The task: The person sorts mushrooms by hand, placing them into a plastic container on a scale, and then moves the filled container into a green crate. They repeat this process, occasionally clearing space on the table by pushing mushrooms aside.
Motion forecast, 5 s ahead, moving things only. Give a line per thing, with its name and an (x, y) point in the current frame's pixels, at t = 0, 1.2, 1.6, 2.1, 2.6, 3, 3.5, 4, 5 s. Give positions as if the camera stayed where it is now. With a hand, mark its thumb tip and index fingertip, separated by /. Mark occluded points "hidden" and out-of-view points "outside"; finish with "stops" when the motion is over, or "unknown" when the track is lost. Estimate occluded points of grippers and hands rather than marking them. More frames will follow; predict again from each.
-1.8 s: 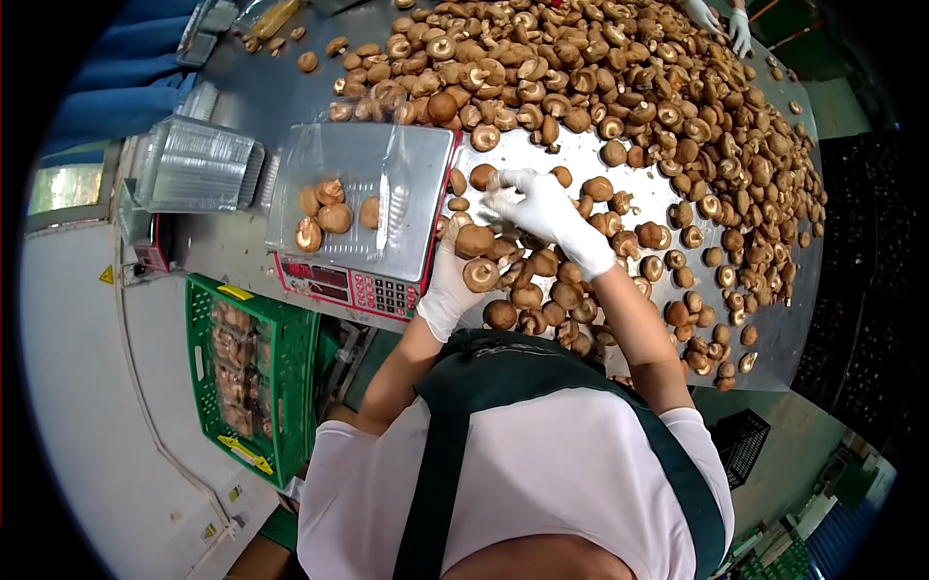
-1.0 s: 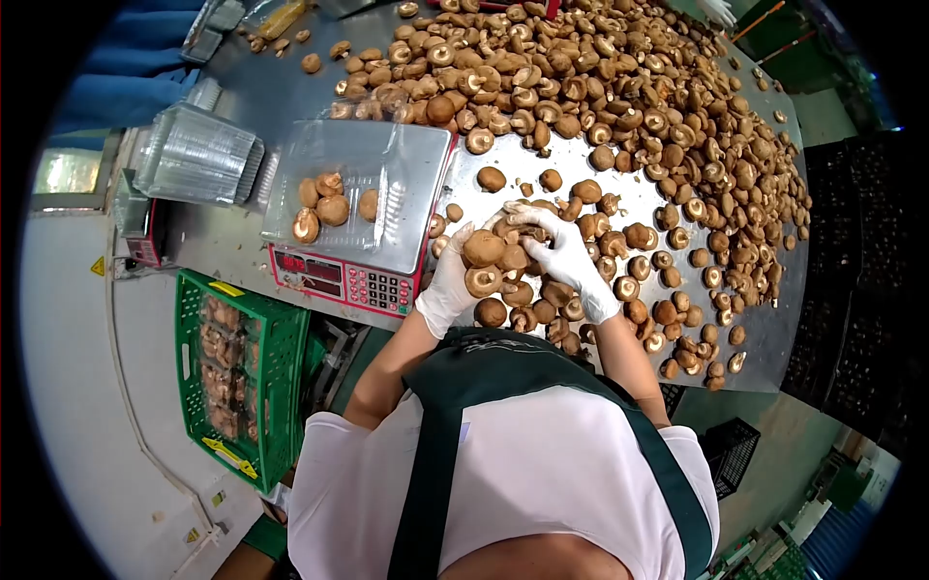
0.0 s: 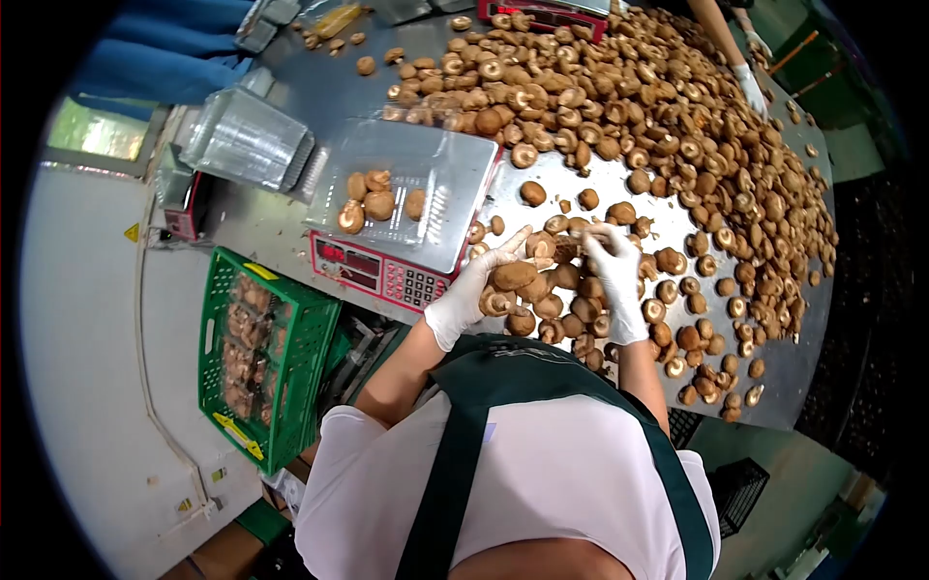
handful of brown mushrooms: (509, 283) (384, 185) (384, 185) (384, 185) (384, 185) (384, 185) (384, 185) (384, 185) hidden
handful of brown mushrooms: hidden hidden hidden (546, 201) (561, 211) (528, 230) (503, 250) (320, 196) (331, 182)
left hand: (508, 258)/(531, 233) (560, 218)/(547, 189) (539, 167)/(539, 148) (549, 198)/(545, 169) (556, 191)/(579, 185) (508, 198)/(545, 201) (476, 213)/(511, 219) (296, 176)/(323, 162) (345, 199)/(382, 168)
right hand: (586, 238)/(583, 229) (591, 153)/(603, 135) (565, 174)/(569, 166) (588, 244)/(587, 227) (614, 210)/(618, 196) (594, 180)/(593, 171) (573, 195)/(582, 179) (545, 172)/(560, 155) (391, 224)/(404, 189)

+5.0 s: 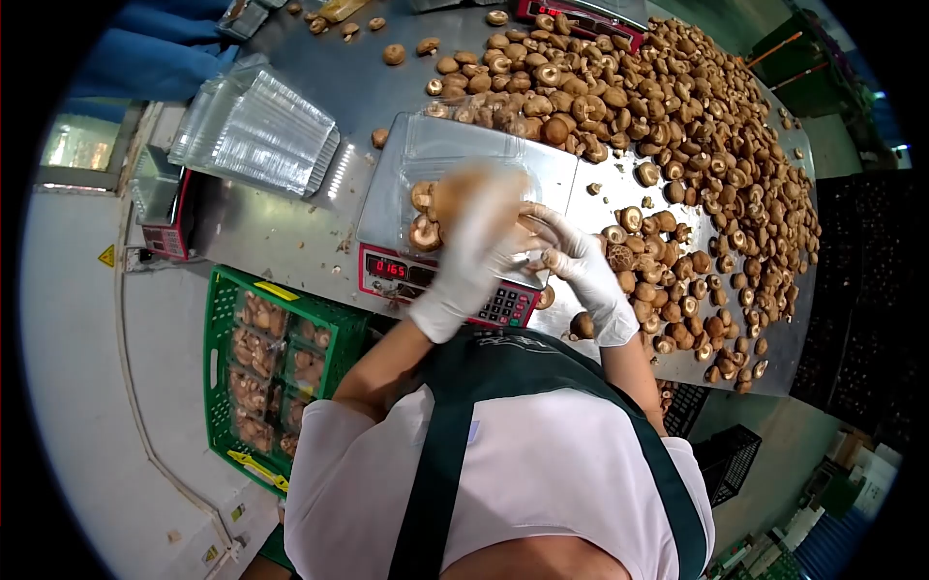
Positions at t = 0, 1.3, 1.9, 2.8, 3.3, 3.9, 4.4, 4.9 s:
handful of brown mushrooms: (462, 200) (490, 215) stops
brown shiitake mushroom: hidden (649, 173) (558, 185) (421, 206) (438, 209) stops
brown shiitake mushroom: hidden hidden hidden hidden hidden (613, 193) (455, 195) (462, 189)
left hand: (519, 230)/(523, 189) (425, 182)/(429, 158) (412, 192)/(425, 164) (409, 187)/(401, 161) (453, 200)/(439, 166) (422, 172)/(408, 151) (391, 120)/(407, 113) (432, 240)/(414, 203)
right hand: (543, 254)/(525, 209) (648, 179)/(656, 160) (579, 186)/(555, 160) (626, 226)/(636, 197) (620, 181)/(625, 159) (633, 186)/(604, 178) (456, 179)/(463, 171) (578, 209)/(583, 197)

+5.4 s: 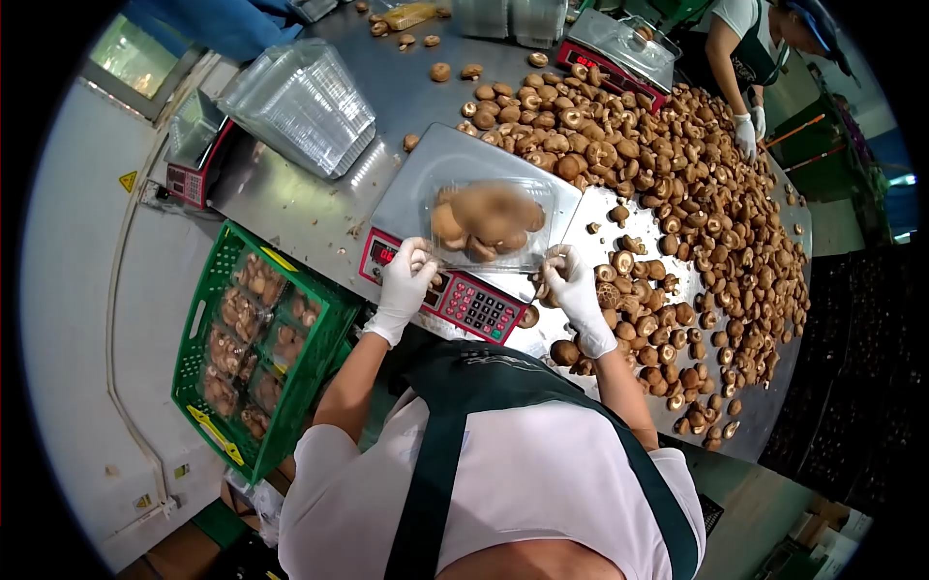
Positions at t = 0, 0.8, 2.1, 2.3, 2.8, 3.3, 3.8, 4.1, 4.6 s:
clear plastic clamshell container: (488, 223) (455, 287) hidden hidden hidden hidden hidden hidden hidden
clear plastic clamshell container: hidden hidden hidden hidden hidden (474, 150) (492, 205) stops
left hand: (434, 263)/(430, 250) (383, 330)/(371, 289) (291, 105)/(277, 79) (296, 89)/(295, 72) (261, 67)/(263, 61) (438, 204)/(450, 189) (537, 335)/(551, 322) (564, 346)/(587, 311) (628, 326)/(646, 304)
right hand: (543, 266)/(546, 257) (475, 311)/(466, 283) (442, 346)/(443, 336) (468, 355)/(468, 347) (509, 372)/(509, 365) (585, 368)/(589, 364) (559, 313)/(560, 287) (594, 350)/(602, 327) (660, 350)/(676, 334)

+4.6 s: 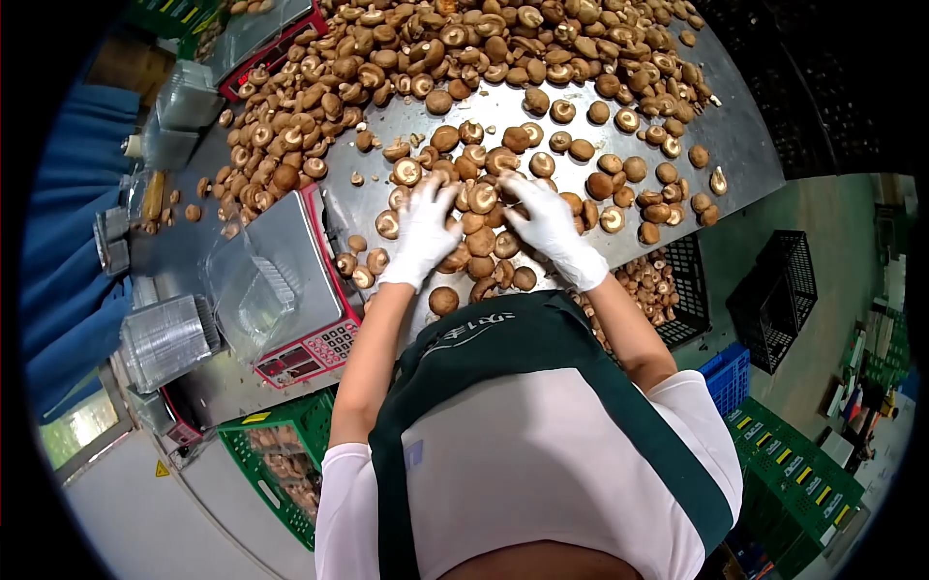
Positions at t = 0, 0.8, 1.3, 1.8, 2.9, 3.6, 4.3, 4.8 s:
cluster of brown mushrooms: (473, 210) (482, 213) (470, 216) (483, 233) (669, 298) hidden hidden hidden
small cluster of brown mushrooms: (631, 181) (631, 181) (631, 181) (631, 181) (631, 181) (642, 147) (670, 187) (690, 276)
left hand: (458, 222)/(453, 184) (489, 258)/(489, 225) (428, 272)/(383, 245) (455, 261)/(435, 223) (550, 227)/(553, 197) (586, 120)/(576, 92) (671, 178)/(664, 157) (670, 274)/(674, 259)
right hand: (507, 211)/(502, 181) (540, 196)/(528, 194) (473, 130)/(481, 104) (465, 185)/(452, 167) (714, 191)/(714, 181) (721, 159)/(733, 165) (679, 165)/(671, 154) (714, 264)/(712, 256)

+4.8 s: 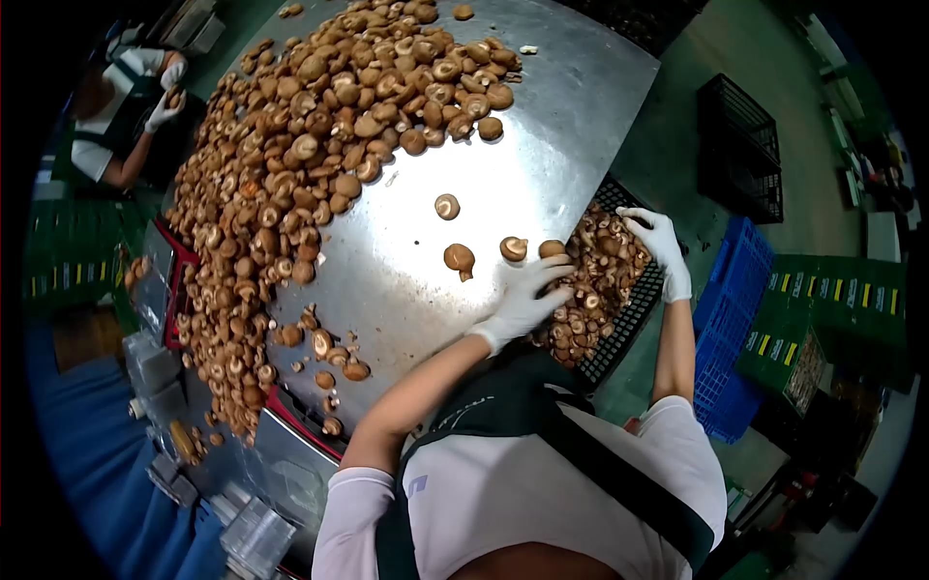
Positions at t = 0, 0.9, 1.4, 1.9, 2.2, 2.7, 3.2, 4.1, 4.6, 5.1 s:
heap of brown mushrooms: hidden hidden (393, 107) (393, 107) (408, 104) (377, 116) (358, 164) (333, 314) (356, 362) (354, 325)
left hand: (567, 293)/(567, 270) (416, 366)/(376, 336) (549, 353)/(555, 309) (461, 266)/(454, 232) (304, 150)/(278, 124) (308, 102)/(289, 77) (307, 159)/(299, 141) (321, 337)/(289, 327) (370, 389)/(343, 376) (370, 337)/(321, 316)
right hand: (625, 223)/(620, 215) (451, 282)/(442, 254) (558, 299)/(556, 278) (540, 155)/(546, 145) (524, 69)/(532, 65) (414, 57)/(421, 48) (358, 132)/(360, 112) (310, 315)/(285, 296) (379, 376)/(351, 352) (358, 321)/(325, 285)

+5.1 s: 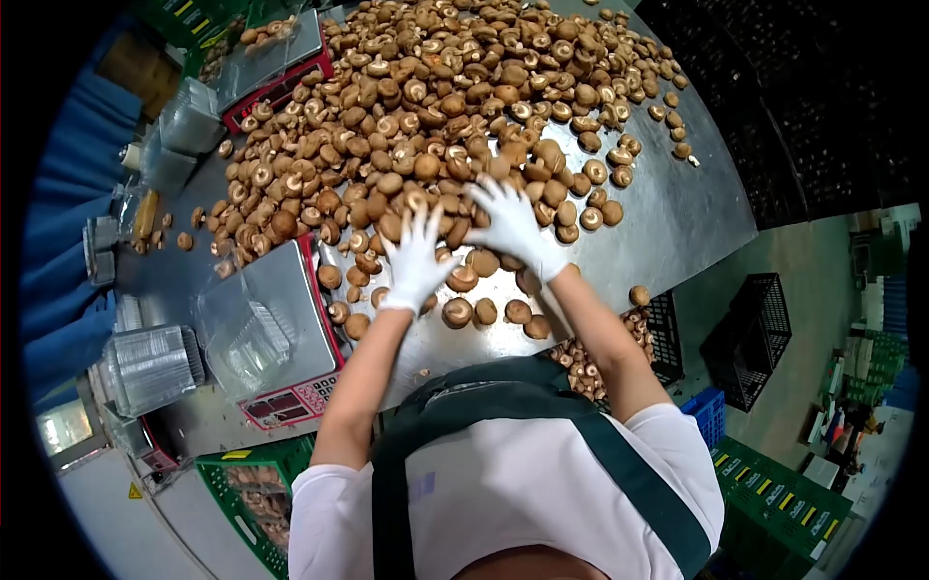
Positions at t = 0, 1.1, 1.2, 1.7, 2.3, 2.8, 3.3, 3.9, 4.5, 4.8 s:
heap of brown mushrooms: (453, 239) (486, 263) (486, 263) (486, 263) hidden hidden hidden hidden hidden hidden
large shiitake mushroom: hidden hidden hidden hidden (499, 261) (508, 280) (488, 295) (494, 294) (501, 276) (510, 260)
round brown shiitake mushroom: hidden hidden hidden hidden hidden hidden (593, 181) (568, 182) (510, 243) (524, 228)
left hand: (461, 260)/(437, 207) (462, 345)/(449, 300) (469, 350)/(468, 306) (472, 257)/(467, 224) (512, 261)/(513, 239) (512, 254)/(523, 254) (490, 264)/(505, 259) (491, 248)/(518, 253) (507, 248)/(518, 238) (508, 220)/(526, 216)
right hand: (467, 238)/(468, 188) (535, 284)/(537, 259) (569, 269)/(574, 249) (614, 182)/(619, 171) (646, 168)/(634, 165) (592, 187)/(594, 174) (597, 191)/(596, 168) (564, 191)/(558, 172) (583, 100)/(587, 79) (577, 106)/(574, 98)

